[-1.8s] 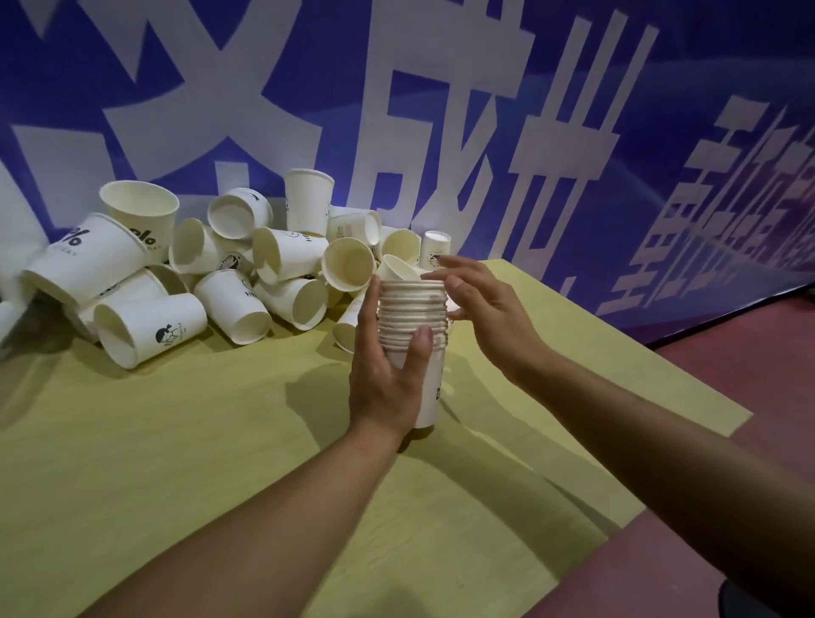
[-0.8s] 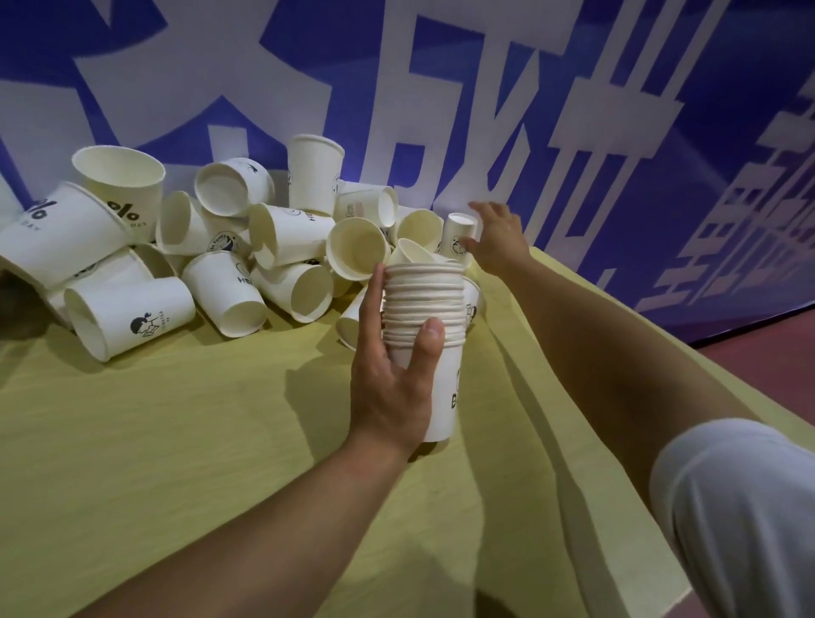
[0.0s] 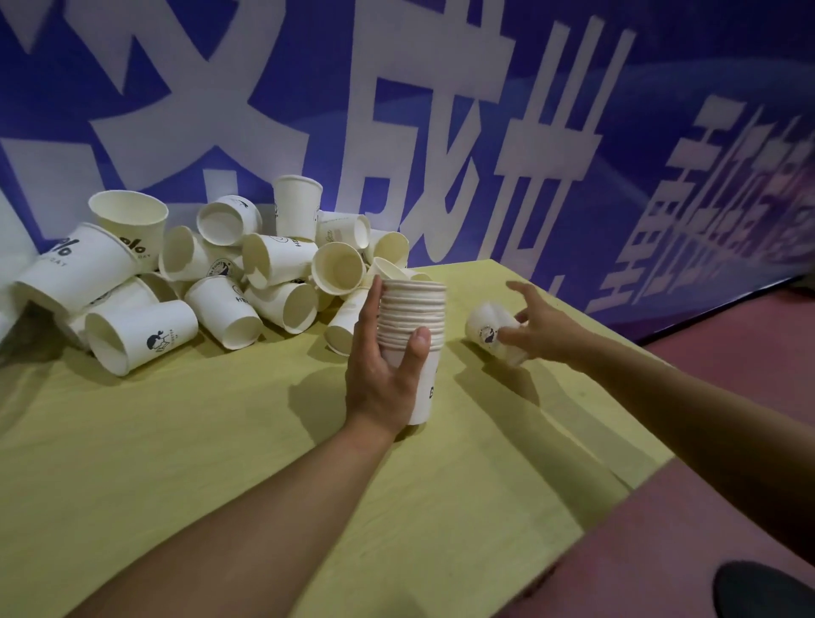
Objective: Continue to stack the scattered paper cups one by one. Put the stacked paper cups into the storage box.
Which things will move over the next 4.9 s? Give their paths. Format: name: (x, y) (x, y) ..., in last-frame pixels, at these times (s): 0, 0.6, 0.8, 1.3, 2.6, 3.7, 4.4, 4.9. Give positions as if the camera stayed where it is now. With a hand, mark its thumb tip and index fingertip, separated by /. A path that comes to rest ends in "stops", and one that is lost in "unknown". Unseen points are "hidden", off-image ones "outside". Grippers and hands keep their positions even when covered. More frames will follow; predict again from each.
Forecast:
stack of white paper cups: (411, 349) (439, 393) (394, 395) (329, 372) (268, 387) outside outside outside
paper cup with blue whale logo: (495, 333) (476, 269) (419, 286) hidden hidden hidden hidden hidden
left hand: (423, 326)/(379, 273) (468, 383)/(422, 300) (421, 386)/(374, 299) (335, 363)/(288, 289) (280, 379)/(203, 288) outside outside outside
right hand: (491, 331)/(505, 284) (469, 304)/(510, 224) (436, 308)/(446, 245) (407, 299)/(429, 279) (315, 302)/(315, 266) (87, 390)/(72, 358) outside outside

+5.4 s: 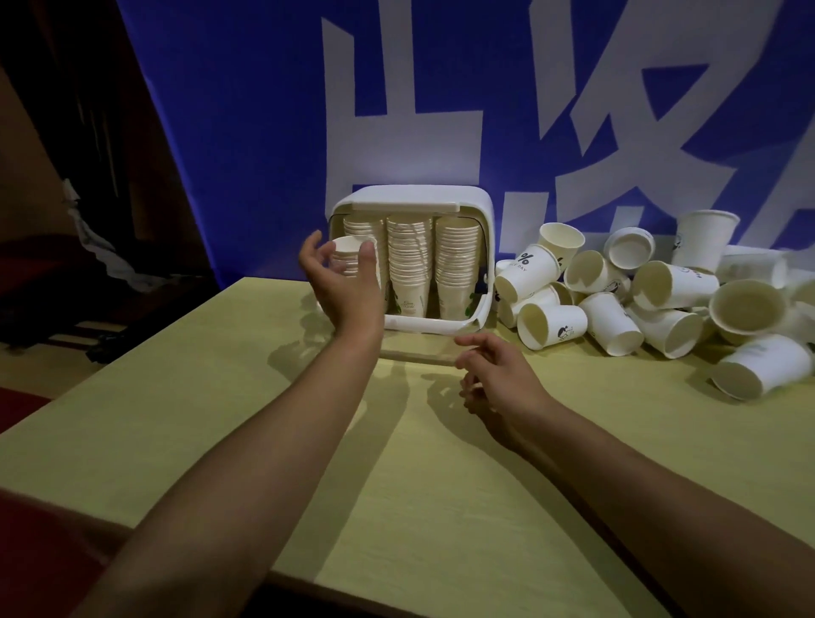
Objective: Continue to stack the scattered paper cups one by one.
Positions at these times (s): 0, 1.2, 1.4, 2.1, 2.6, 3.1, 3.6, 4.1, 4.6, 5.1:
paper cup with cartoon girl logo: (551, 325) (541, 352) (542, 326) (465, 360) (466, 361) (475, 371) (469, 363) (468, 358) (471, 363) (463, 362)
paper cup with percent logo: (527, 273) (527, 273) (527, 273) (527, 273) (530, 267) (495, 305) hidden hidden hidden hidden
paper cup with percent logo: (560, 242) (560, 242) (560, 242) (560, 242) (560, 242) (560, 242) (560, 242) (544, 250) (538, 254) (473, 314)
left hand: (367, 243)/(319, 234) (519, 395)/(523, 374) (515, 391)/(519, 372) (474, 320)/(453, 308) (478, 323)/(455, 309) (500, 340)/(460, 289) (483, 333)/(462, 322) (491, 330)/(467, 312) (493, 337)/(471, 310) (485, 332)/(441, 281)
right hand: (464, 357)/(454, 343) (528, 353)/(529, 314) (540, 322)/(558, 287) (527, 290)/(552, 277) (512, 270)/(556, 266) (499, 322)/(521, 287) (539, 282)/(566, 258) (530, 254)/(564, 232) (532, 240)/(564, 223) (506, 312)/(497, 301)

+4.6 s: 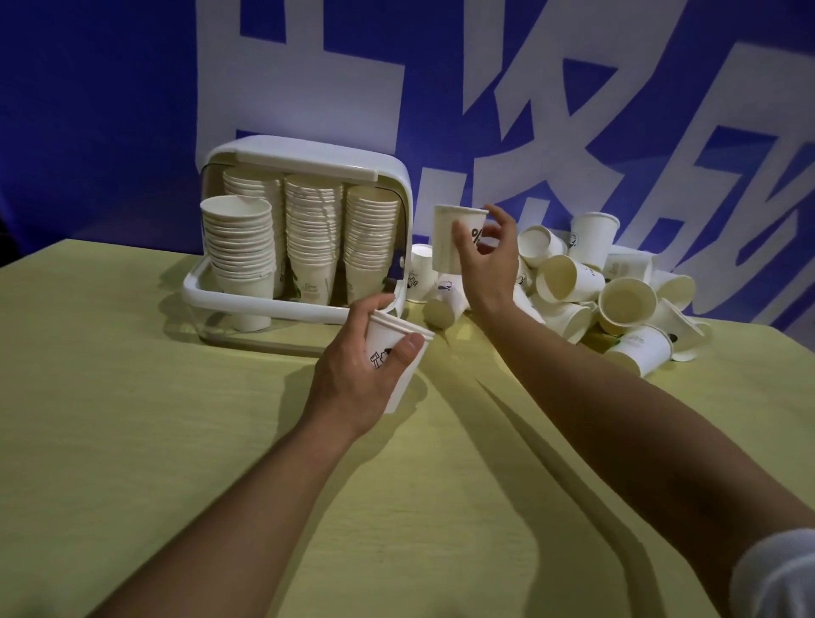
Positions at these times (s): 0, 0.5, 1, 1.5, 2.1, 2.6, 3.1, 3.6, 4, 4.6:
paper cup with cartoon girl logo: (392, 362) (385, 361) (380, 354) (418, 371) (583, 351) (591, 363) (609, 378) (591, 365) stops
paper cup with percent logo: (458, 238) (394, 305) hidden hidden hidden hidden hidden hidden hidden hidden
paper cup with blue whale logo: (446, 302) (446, 302) (448, 300) (485, 269) hidden hidden hidden hidden hidden hidden
paper cup with green globe print: (639, 350) (639, 350) (639, 350) (639, 350) (633, 356) (629, 360) (683, 304) hidden hidden hidden
paper cup with cartoon girl logo: (676, 326) (676, 326) (676, 326) (676, 326) (676, 326) (676, 326) (676, 326) (676, 326) (702, 388) (686, 404)
left hand: (421, 332)/(393, 299) (413, 327)/(359, 263) (401, 321)/(374, 288) (441, 341)/(417, 283) (608, 314)/(583, 280) (612, 336)/(588, 304) (628, 354)/(614, 311) (608, 336)/(580, 294) (613, 341)/(585, 310) (613, 341)/(583, 307)
right hand: (456, 222)/(486, 207) (432, 302)/(421, 290) (438, 279)/(470, 264) (479, 280)/(517, 236) (636, 312)/(627, 298) (621, 350)/(656, 332) (676, 321)/(738, 286) (661, 339)/(652, 318) (702, 407)/(704, 361) (661, 399)/(668, 356)

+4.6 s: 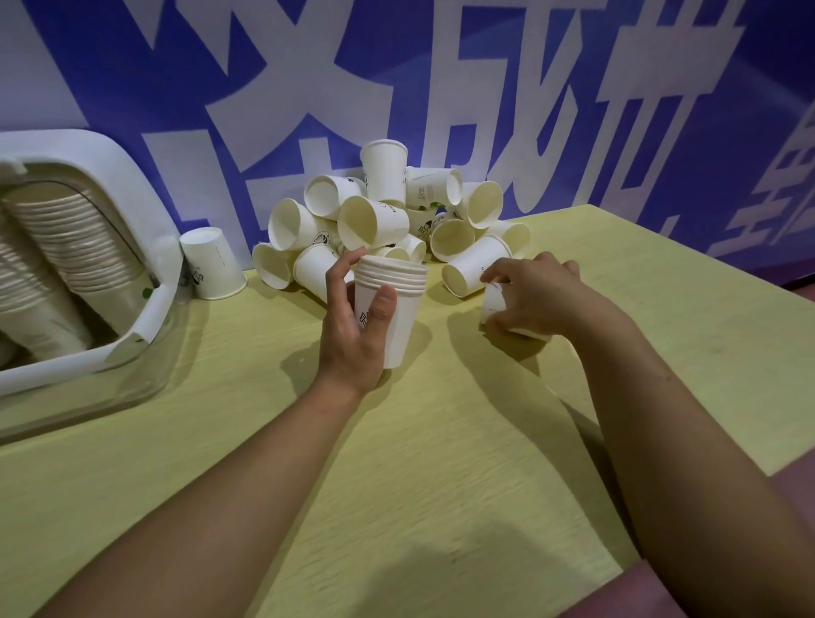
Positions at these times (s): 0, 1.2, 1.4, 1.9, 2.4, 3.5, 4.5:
paper cup with cartoon girl logo: (387, 320) (397, 329) (385, 317) (387, 318) (389, 319) (378, 312) (410, 323)
paper cup with cartoon girl logo: (512, 310) (408, 249) hidden hidden hidden hidden hidden
paper cup with cartoon girl logo: (508, 238) (508, 238) (508, 238) (508, 238) (508, 238) (498, 233) (488, 233)
left hand: (387, 285)/(362, 253) (409, 293)/(370, 236) (390, 283)/(355, 232) (391, 285)/(364, 239) (394, 288)/(364, 242) (380, 277)/(346, 232) (418, 302)/(394, 237)
right hand: (481, 317)/(480, 270) (433, 250)/(436, 214) (443, 261)/(430, 239) (456, 262)/(476, 270) (464, 274)/(497, 232) (472, 233)/(485, 212) (507, 186)/(502, 159)

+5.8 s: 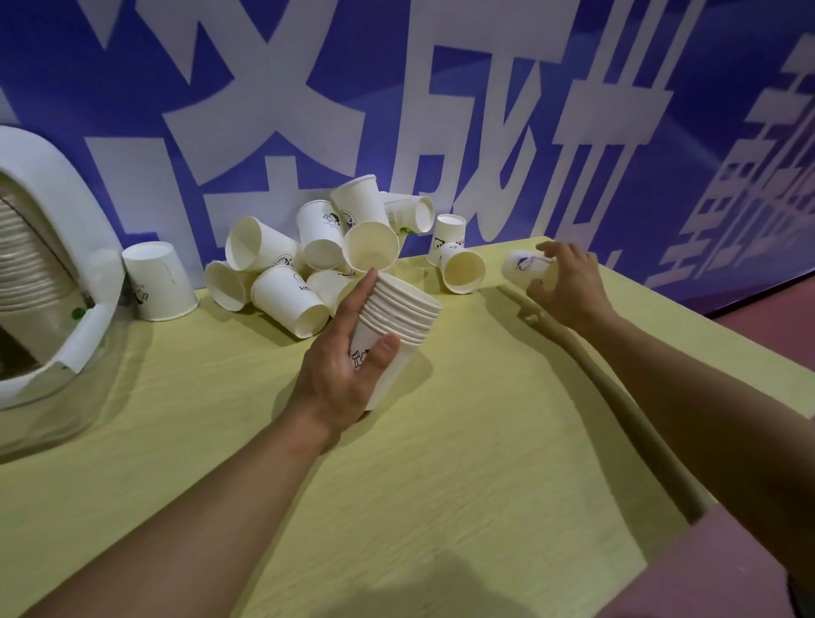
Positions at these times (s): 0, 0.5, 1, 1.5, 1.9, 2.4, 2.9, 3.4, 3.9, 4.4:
paper cup with cartoon girl logo: (386, 348) (392, 354) (385, 353) (379, 345) (378, 340) (378, 330) (376, 333) (382, 344) (371, 345) (328, 323)
paper cup with blue whale logo: (528, 269) (437, 260) hidden hidden hidden hidden hidden hidden hidden hidden
paper cup with panda print: (461, 269) (461, 269) (461, 269) (513, 249) (533, 235) (527, 236) (498, 239) (412, 196) (390, 250) hidden
white paper cup with dark logo: (371, 247) (371, 247) (371, 247) (371, 247) (371, 247) (371, 247) (371, 247) (371, 247) (371, 247) (400, 302)
left hand: (394, 330)/(373, 267) (405, 341)/(386, 269) (401, 336)/(381, 269) (388, 324)/(367, 260) (382, 322)/(362, 260) (371, 315)/(354, 260) (376, 316)/(354, 259) (389, 327)/(365, 263) (381, 321)/(352, 256) (332, 298)/(289, 251)
right hand: (525, 285)/(540, 248) (455, 219)/(435, 189) (402, 277)/(376, 258) (492, 257)/(504, 233) (518, 264)/(532, 228) (528, 262)/(531, 224) (486, 255)/(500, 205) (411, 233)/(459, 192) (405, 266)/(415, 212) (382, 321)/(404, 289)

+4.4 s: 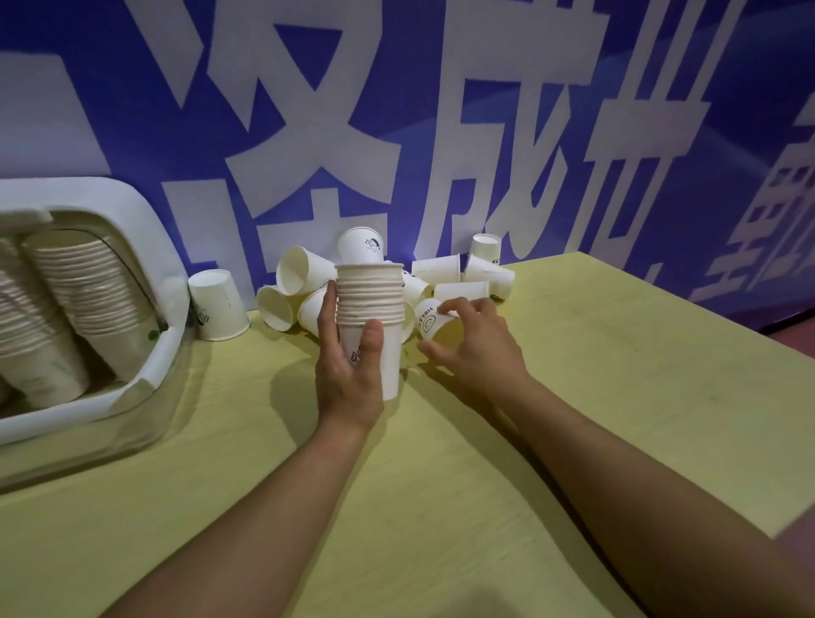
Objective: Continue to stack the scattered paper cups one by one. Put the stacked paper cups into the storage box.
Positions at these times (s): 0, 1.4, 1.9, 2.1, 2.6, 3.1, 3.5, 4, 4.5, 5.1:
paper cup with cartoon girl logo: (372, 344) (394, 350) (392, 352) (412, 366) (369, 433) outside outside outside outside outside
paper cup with blue whale logo: (461, 293) (461, 293) (465, 295) (485, 265) hidden hidden hidden hidden hidden hidden
white paper cup with black lettering: (312, 312) (312, 312) (312, 312) (312, 312) (312, 312) (312, 312) (312, 312) (312, 312) (312, 312) (326, 323)
left hand: (376, 321)/(337, 278) (394, 330)/(365, 281) (387, 329)/(359, 284) (406, 341)/(381, 287) (374, 394)/(330, 307) (38, 464)/outside outside (11, 382)/outside outside (262, 426)/(267, 396)
right hand: (420, 341)/(440, 309) (463, 279)/(462, 263) (466, 316)/(475, 260) (490, 271)/(514, 225) (356, 296)/(336, 279) (101, 322)/(90, 309) (196, 415)/(168, 417) (196, 415)/(173, 416) (196, 416)/(170, 417) (318, 315)/(321, 285)

